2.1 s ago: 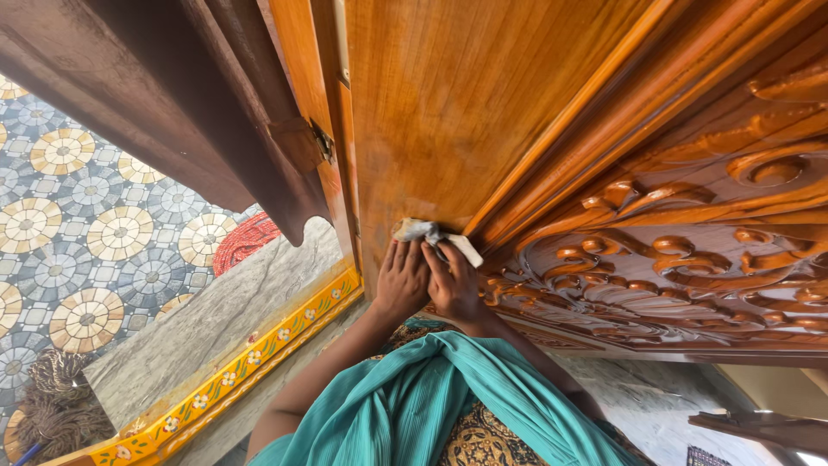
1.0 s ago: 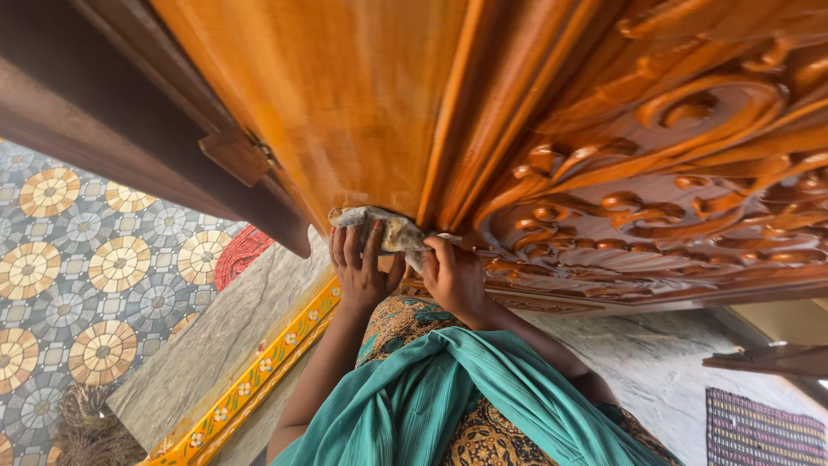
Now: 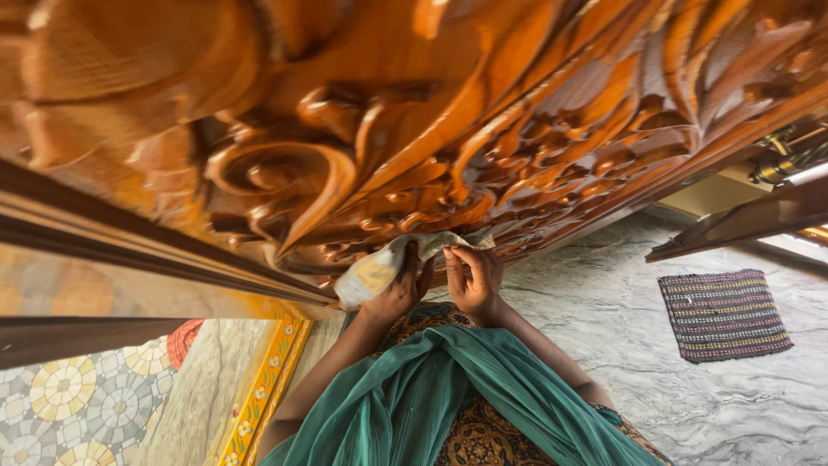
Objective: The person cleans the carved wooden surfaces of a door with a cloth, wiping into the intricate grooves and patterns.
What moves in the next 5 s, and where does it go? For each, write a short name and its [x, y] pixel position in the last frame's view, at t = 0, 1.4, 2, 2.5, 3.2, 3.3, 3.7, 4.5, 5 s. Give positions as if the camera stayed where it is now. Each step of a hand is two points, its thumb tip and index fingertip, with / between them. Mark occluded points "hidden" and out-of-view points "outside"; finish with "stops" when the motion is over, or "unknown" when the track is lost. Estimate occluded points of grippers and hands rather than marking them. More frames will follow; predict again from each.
pale blue patterned cloth: [404, 254] [654, 195] [642, 203] [604, 225] [482, 237] [461, 240] [384, 253] [239, 219] [161, 131]
left hand: [420, 276]/[425, 256] [649, 199]/[694, 183] [625, 239]/[652, 212] [579, 264]/[596, 242] [485, 272]/[491, 249] [465, 271]/[466, 247] [396, 272]/[387, 256] [269, 238]/[231, 222] [205, 165]/[140, 134]
right hand: [446, 252]/[454, 249] [667, 211]/[717, 198] [661, 205]/[697, 191] [627, 221]/[635, 210] [500, 236]/[507, 228] [479, 245]/[482, 231] [393, 269]/[388, 252] [248, 239]/[232, 213] [182, 165]/[154, 123]

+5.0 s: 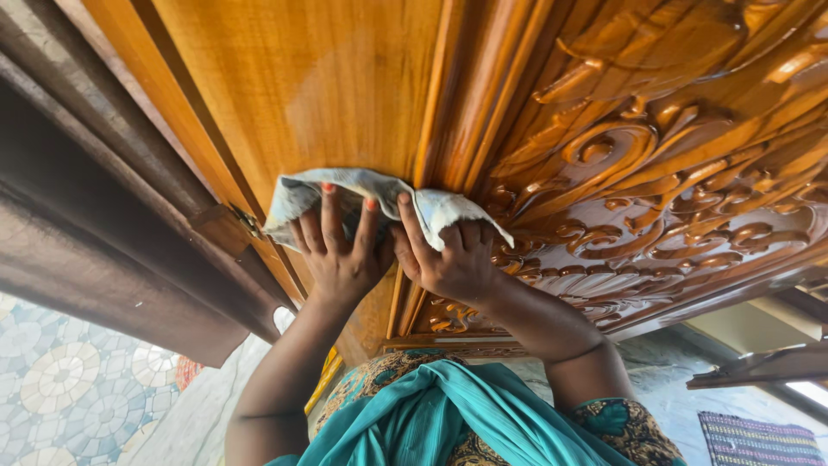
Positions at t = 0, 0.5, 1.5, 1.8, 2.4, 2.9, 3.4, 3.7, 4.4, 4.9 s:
pale blue patterned cloth: [386, 199] [410, 158] [747, 170] [827, 185] outside outside [758, 196] [673, 205] [489, 240] [388, 254]
left hand: [393, 228]/[369, 198] [421, 205]/[384, 153] [721, 232]/[744, 175] outside outside outside [721, 252]/[744, 206] [651, 262]/[654, 214] [484, 283]/[458, 240] [401, 293]/[348, 250]
right hand: [394, 232]/[401, 199] [440, 200]/[443, 152] [736, 208]/[812, 168] outside outside outside [759, 218]/outside [675, 234]/[817, 185] [480, 271]/[582, 218] [385, 293]/[442, 239]

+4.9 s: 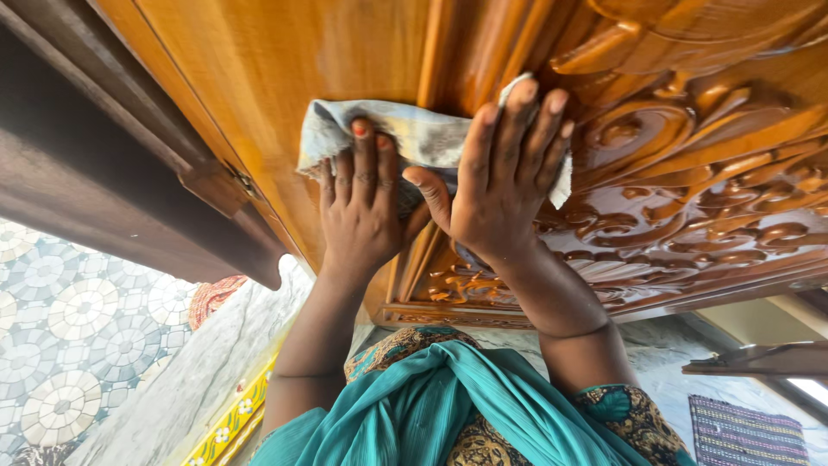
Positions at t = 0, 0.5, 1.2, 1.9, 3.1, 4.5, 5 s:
pale blue patterned cloth: [427, 140] [320, 141] [312, 142] [500, 145] outside outside outside
left hand: [432, 197]/[382, 138] [347, 192]/[258, 140] [350, 180]/[268, 122] [493, 181]/[459, 123] [778, 251]/[818, 186] outside outside
right hand: [422, 177]/[495, 108] [358, 167]/[365, 115] [360, 183]/[375, 195] [575, 155]/[577, 167] outside outside outside

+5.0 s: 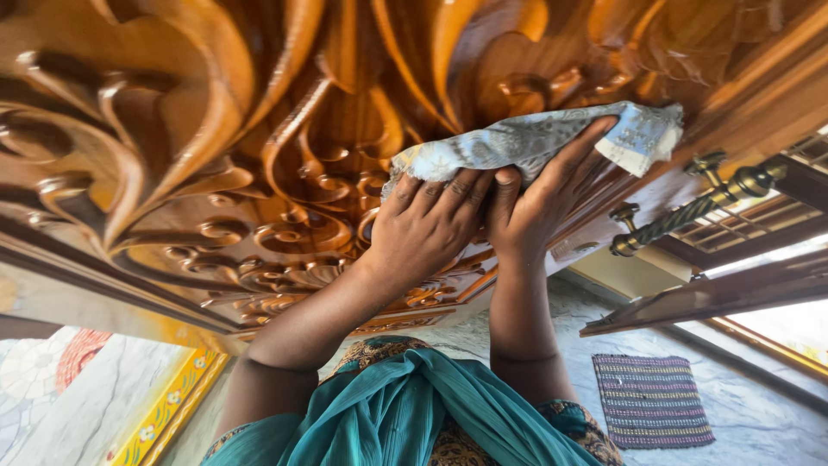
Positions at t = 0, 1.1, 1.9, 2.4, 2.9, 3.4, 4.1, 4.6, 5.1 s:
pale blue patterned cloth: [533, 140] [291, 162] [76, 178] outside outside outside [264, 210] [453, 211] [601, 199]
left hand: [473, 211]/[483, 169] [268, 230]/[230, 181] [95, 251]/[12, 202] outside outside [24, 245]/outside [293, 249]/[238, 183] [461, 254]/[461, 206] [572, 245]/[631, 208]
right hand: [505, 173]/[603, 127] [234, 198]/[329, 143] [6, 230]/[70, 161] outside outside outside [297, 205]/[328, 213] [543, 211]/[554, 220] [712, 204]/[708, 207]

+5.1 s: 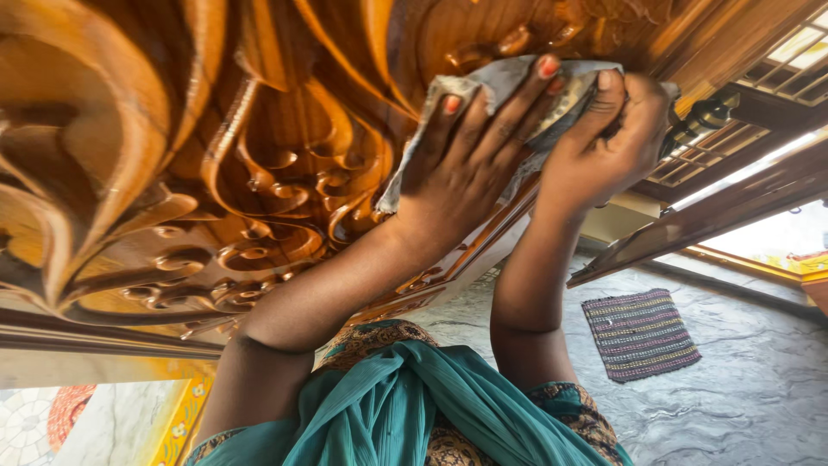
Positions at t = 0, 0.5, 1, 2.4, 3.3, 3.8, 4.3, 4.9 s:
pale blue patterned cloth: [517, 97] [577, 79] [552, 92] [181, 201] outside outside outside outside
left hand: [502, 151]/[542, 95] [553, 135]/[594, 83] [526, 160]/[559, 107] [221, 241]/[155, 201] [20, 325]/outside outside outside outside
right hand: [615, 76]/[614, 82] [664, 74]/[687, 55] [594, 120]/[679, 59] [135, 250]/[203, 137] outside outside outside outside

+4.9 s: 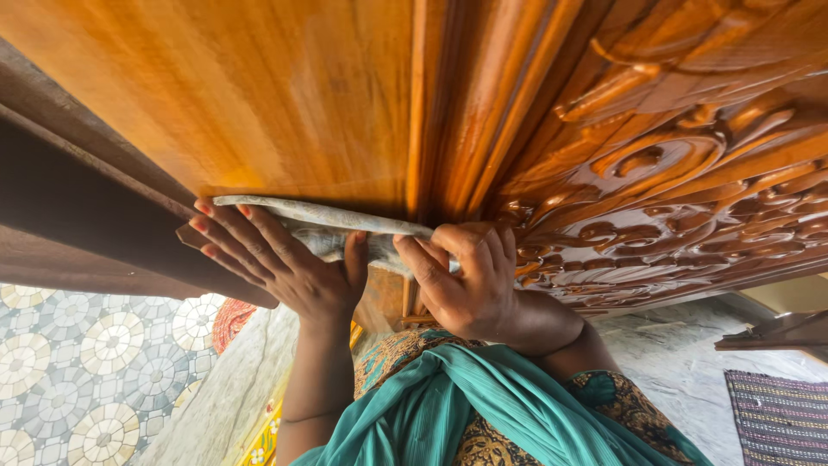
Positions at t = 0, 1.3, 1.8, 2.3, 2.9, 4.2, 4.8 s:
pale blue patterned cloth: [349, 230] [515, 210] [678, 206] outside outside outside outside
left hand: [362, 234]/[251, 206] [522, 212]/[478, 175] [648, 224]/[659, 171] [796, 239]/outside outside outside outside
right hand: [425, 242]/[401, 232] [561, 225]/[574, 218] [754, 220]/[760, 223] outside outside outside outside

